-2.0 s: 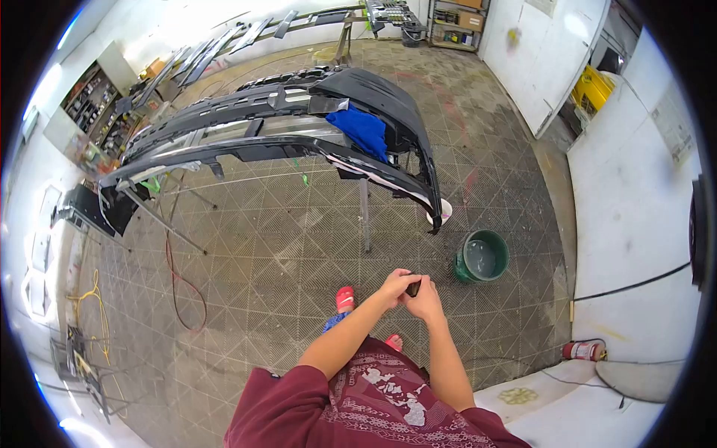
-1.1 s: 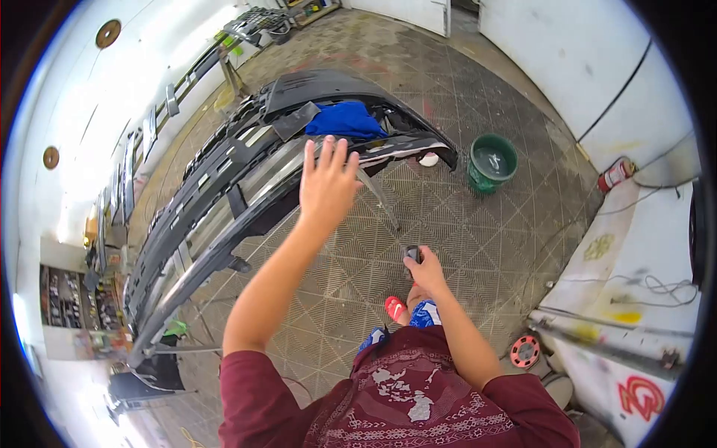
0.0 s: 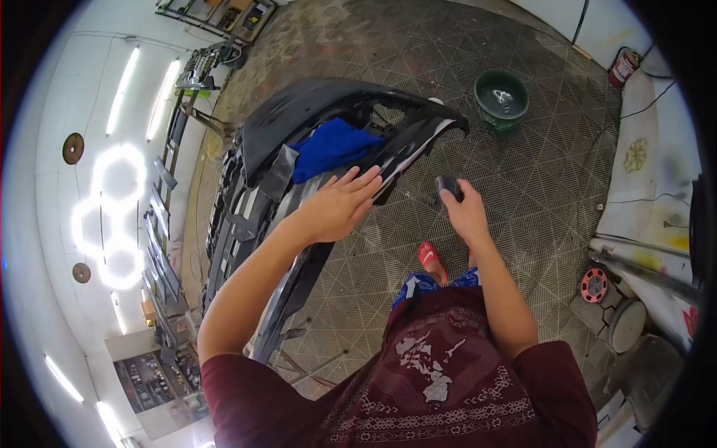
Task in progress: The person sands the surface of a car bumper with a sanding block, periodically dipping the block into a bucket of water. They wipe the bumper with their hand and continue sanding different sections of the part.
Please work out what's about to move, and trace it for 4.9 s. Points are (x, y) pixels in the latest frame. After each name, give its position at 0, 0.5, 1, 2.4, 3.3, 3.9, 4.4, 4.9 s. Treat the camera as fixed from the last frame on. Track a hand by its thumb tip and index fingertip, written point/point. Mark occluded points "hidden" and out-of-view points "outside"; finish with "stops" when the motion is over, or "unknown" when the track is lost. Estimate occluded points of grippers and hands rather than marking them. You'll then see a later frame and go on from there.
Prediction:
black sanding block: (448, 188) (364, 218) (347, 225) (362, 206) (374, 211) (369, 218) (376, 206) (386, 202)
left hand: (366, 202)/(375, 175) (331, 239)/(329, 194) (330, 237)/(327, 193) (330, 239)/(332, 197) (331, 240)/(338, 203) stops
right hand: (442, 189)/(447, 181) (359, 221)/(364, 202) (342, 220)/(349, 206) (354, 210)/(361, 196) (364, 210)/(375, 202) (360, 217)/(373, 206) (367, 206)/(379, 196) (377, 200)/(389, 191)

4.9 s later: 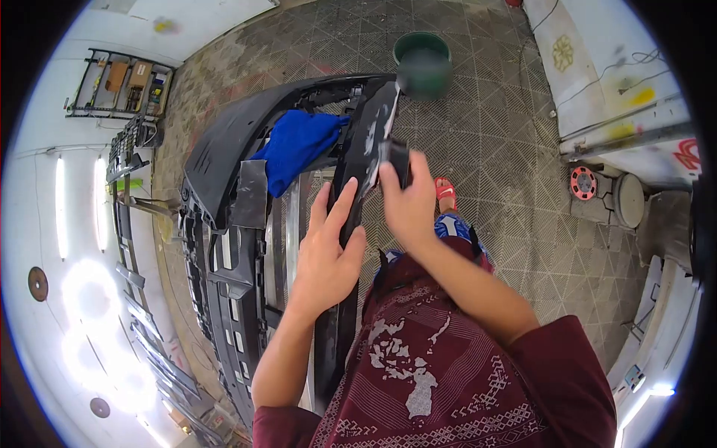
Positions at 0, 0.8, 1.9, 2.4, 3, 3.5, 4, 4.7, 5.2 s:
black sanding block: (395, 161) (396, 171) (397, 159) (399, 156) (393, 175) (391, 174) (428, 166) (408, 169) (398, 156)
left hand: (356, 229)/(349, 180) (357, 226)/(352, 175) (358, 228)/(351, 179) (355, 227)/(349, 176) (357, 231)/(348, 181) (357, 226)/(351, 177) (385, 195)/(368, 142) (375, 129)/(361, 123) (368, 132)/(358, 125)
right hand: (385, 163)/(392, 150) (388, 174)/(391, 166) (384, 160)/(391, 158) (387, 155)/(394, 150) (380, 176)/(387, 170) (379, 169)/(388, 160) (420, 161)/(424, 159) (404, 173)/(408, 160) (394, 156)/(398, 145)

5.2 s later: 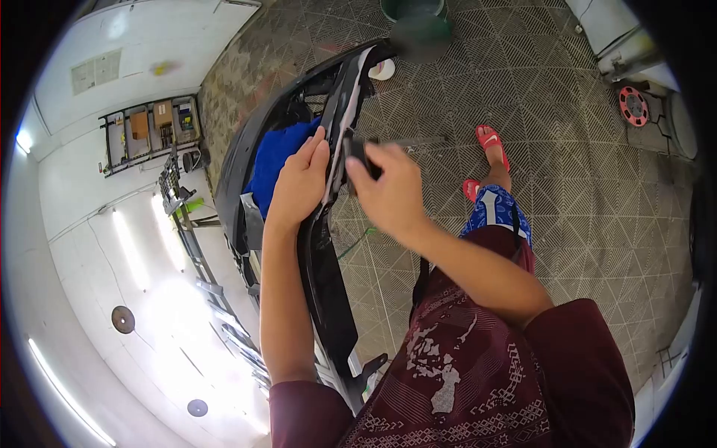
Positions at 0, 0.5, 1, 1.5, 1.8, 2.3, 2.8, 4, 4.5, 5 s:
black sanding block: (361, 155) (366, 167) (365, 158) (363, 146) (364, 149) (360, 159) (353, 198) (361, 167) (362, 144) (363, 157)
right hand: (353, 158)/(358, 142) (356, 160)/(360, 148) (355, 160)/(357, 143) (357, 150)/(361, 134) (359, 158)/(363, 141) (351, 165)/(362, 152) (344, 203)/(349, 181) (349, 171)/(359, 157) (347, 148)/(359, 138) (348, 152)/(361, 144)

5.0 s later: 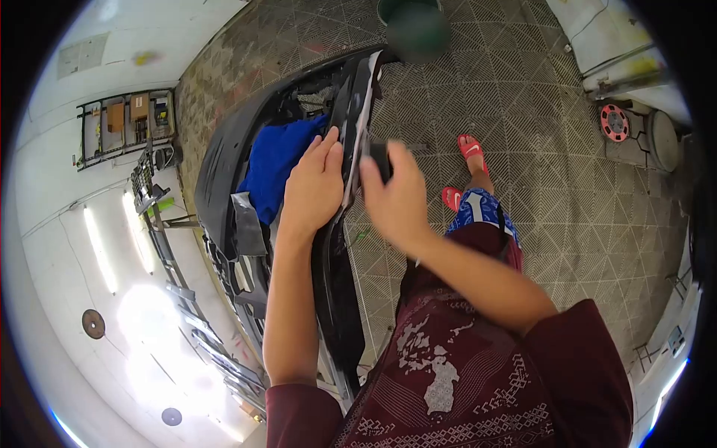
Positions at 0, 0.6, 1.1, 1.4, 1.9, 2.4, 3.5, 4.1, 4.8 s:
black sanding block: (378, 160) (378, 139) (380, 113) (383, 106) (401, 98) (465, 140) (534, 196) (560, 163) (388, 111)
left hand: (334, 142)/(334, 130) (333, 145)/(332, 130) (334, 144)/(333, 129) (332, 138)/(330, 124) (365, 147)/(325, 109) (355, 166)/(319, 127) (372, 122)/(344, 96) (388, 75)/(350, 80) (355, 83)/(339, 85)
right hand: (363, 154)/(376, 147) (367, 140)/(375, 122) (376, 119)/(380, 103) (393, 106)/(387, 92) (395, 95)/(394, 90) (460, 138)/(461, 129) (532, 197)/(532, 182) (557, 165)/(554, 151) (379, 109)/(383, 93)

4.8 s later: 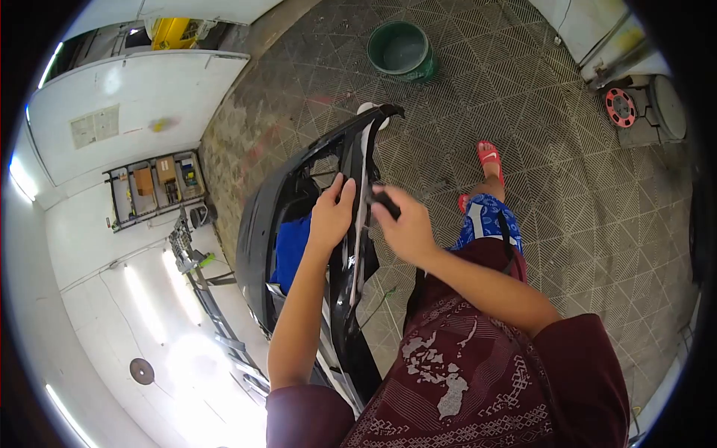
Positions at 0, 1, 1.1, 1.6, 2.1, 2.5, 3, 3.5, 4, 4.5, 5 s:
black sanding block: (383, 204) (382, 197) (381, 180) (379, 177) (380, 200) (378, 218) (379, 182) (380, 208) (377, 187) (443, 123) (465, 47)
left hand: (351, 178)/(339, 174) (349, 180)/(339, 175) (351, 184)/(341, 179) (349, 181)/(338, 177) (350, 182)/(340, 178) (347, 180)/(338, 176) (347, 180)/(339, 176) (347, 181)/(340, 175) (346, 180)/(339, 174) (364, 193)/(333, 160) (357, 109)/(335, 115)
right hand: (374, 205)/(376, 186) (374, 199)/(377, 179) (375, 194)/(378, 176) (371, 185)/(373, 171) (372, 199)/(376, 183) (369, 224)/(372, 205) (370, 193)/(373, 178) (370, 209)/(375, 193) (369, 187)/(374, 172) (434, 120)/(439, 116) (454, 45)/(458, 49)

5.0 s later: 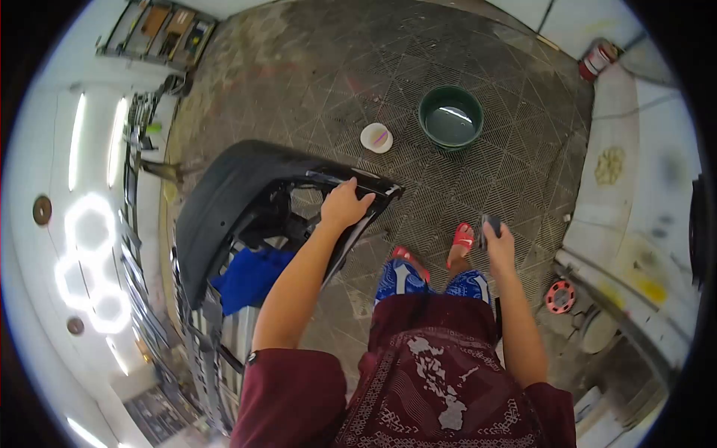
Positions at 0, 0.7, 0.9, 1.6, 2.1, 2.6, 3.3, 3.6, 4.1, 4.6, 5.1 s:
black sanding block: (491, 228) (460, 113) (455, 123) (421, 135) (327, 293) (304, 309) (351, 156) (364, 156) (377, 163) (385, 167) (398, 192)
left hand: (372, 197)/(352, 175) (433, 202)/(430, 196) (466, 199)/(464, 201) (383, 251)/(385, 248) (323, 263)/(322, 293) (323, 261)/(328, 298) (269, 347)/(276, 369) (331, 262)/(333, 294) (374, 205)/(373, 236) (308, 305)/(306, 337) (273, 387)/(273, 393)
right hand: (485, 222)/(485, 220) (456, 112)/(460, 106) (455, 126)/(454, 120) (434, 130)/(420, 138) (335, 284)/(318, 294) (309, 312)/(292, 314) (362, 163)/(341, 163) (371, 159)/(352, 163) (386, 167)/(366, 169) (394, 171)/(373, 172) (408, 197)/(387, 196)

